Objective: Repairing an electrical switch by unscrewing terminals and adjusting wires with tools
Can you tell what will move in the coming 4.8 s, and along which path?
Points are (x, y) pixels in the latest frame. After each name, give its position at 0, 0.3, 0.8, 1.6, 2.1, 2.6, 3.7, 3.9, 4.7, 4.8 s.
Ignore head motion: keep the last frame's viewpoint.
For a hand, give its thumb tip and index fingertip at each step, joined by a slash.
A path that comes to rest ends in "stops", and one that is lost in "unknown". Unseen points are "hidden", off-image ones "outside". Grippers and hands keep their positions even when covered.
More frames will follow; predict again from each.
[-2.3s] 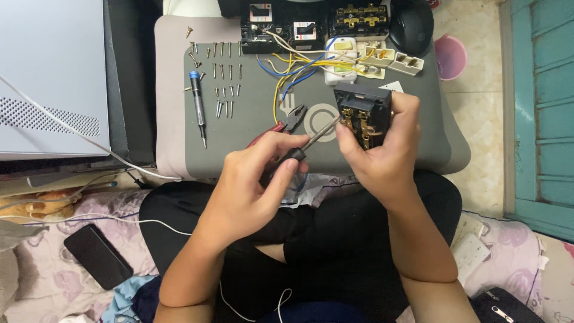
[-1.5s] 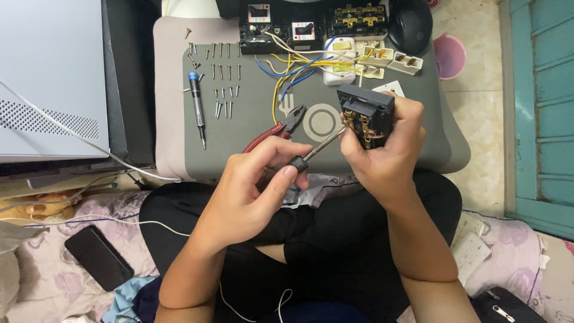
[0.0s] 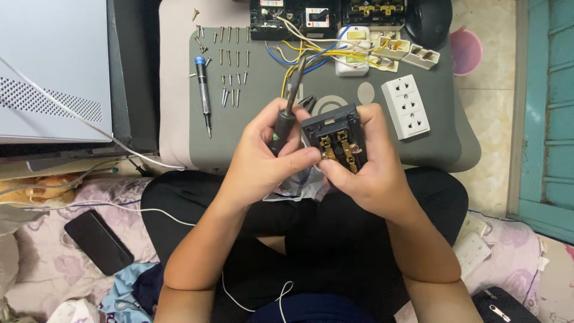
black electrical socket with brass terminals: (335, 140) (334, 138) (399, 105) (387, 107) (389, 106) (375, 107) (368, 102) (370, 101) (357, 96) (358, 95)
black-handled screwdriver: (286, 115) (285, 117) (320, 145) (314, 147) (317, 147) (309, 145) (310, 143) (316, 138) (314, 124) (317, 121)
left hand: (319, 152)/(305, 123) (320, 152)/(306, 118) (318, 157)/(326, 138) (303, 147)/(318, 145) (307, 146)/(321, 145) (298, 138)/(318, 144) (315, 146)/(323, 136) (319, 149)/(326, 127) (311, 137)/(321, 123) (311, 136)/(322, 121)
right hand: (321, 159)/(343, 128) (323, 158)/(334, 124) (374, 115)/(420, 98) (365, 120)/(409, 94) (367, 119)/(411, 94) (363, 106)/(392, 101) (356, 109)/(387, 89) (359, 109)/(389, 85) (349, 102)/(371, 85) (351, 103)/(371, 84)

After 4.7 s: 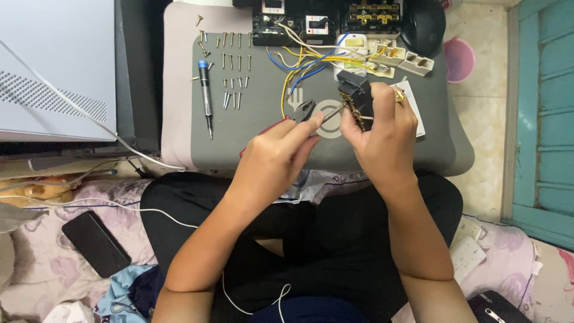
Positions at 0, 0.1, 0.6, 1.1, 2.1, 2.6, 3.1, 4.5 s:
black electrical socket with brass terminals: (356, 100) (357, 99) (413, 95) (380, 109) (357, 123) (349, 128) (354, 131) (335, 132)
black-handled screwdriver: (316, 126) (318, 123) (269, 98) (294, 102) (285, 108) stops
left hand: (312, 139)/(322, 125) (312, 137)/(323, 123) (265, 111)/(272, 88) (288, 128)/(295, 95) (333, 145)/(339, 140) (330, 140)/(330, 141) (330, 146)/(334, 144) (316, 143)/(314, 131)
right hand: (349, 106)/(370, 89) (351, 106)/(370, 88) (397, 106)/(410, 68) (358, 124)/(379, 78) (363, 128)/(362, 92) (357, 133)/(350, 91) (362, 135)/(349, 97) (329, 144)/(337, 105)

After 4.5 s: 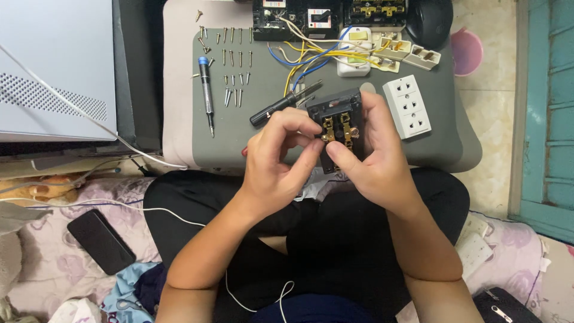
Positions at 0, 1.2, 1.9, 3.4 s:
black electrical socket with brass terminals: (337, 128) (242, 98) (297, 101) (389, 82)
red-handled pliers: (246, 151) (246, 151) (246, 151) (232, 90)
left hand: (318, 140)/(315, 128) (210, 80)/(211, 48) (275, 95)/(270, 64) (235, 114)/(238, 82)
right hand: (332, 141)/(340, 101) (384, 77)/(393, 64) (351, 99)/(333, 86) (379, 93)/(397, 35)

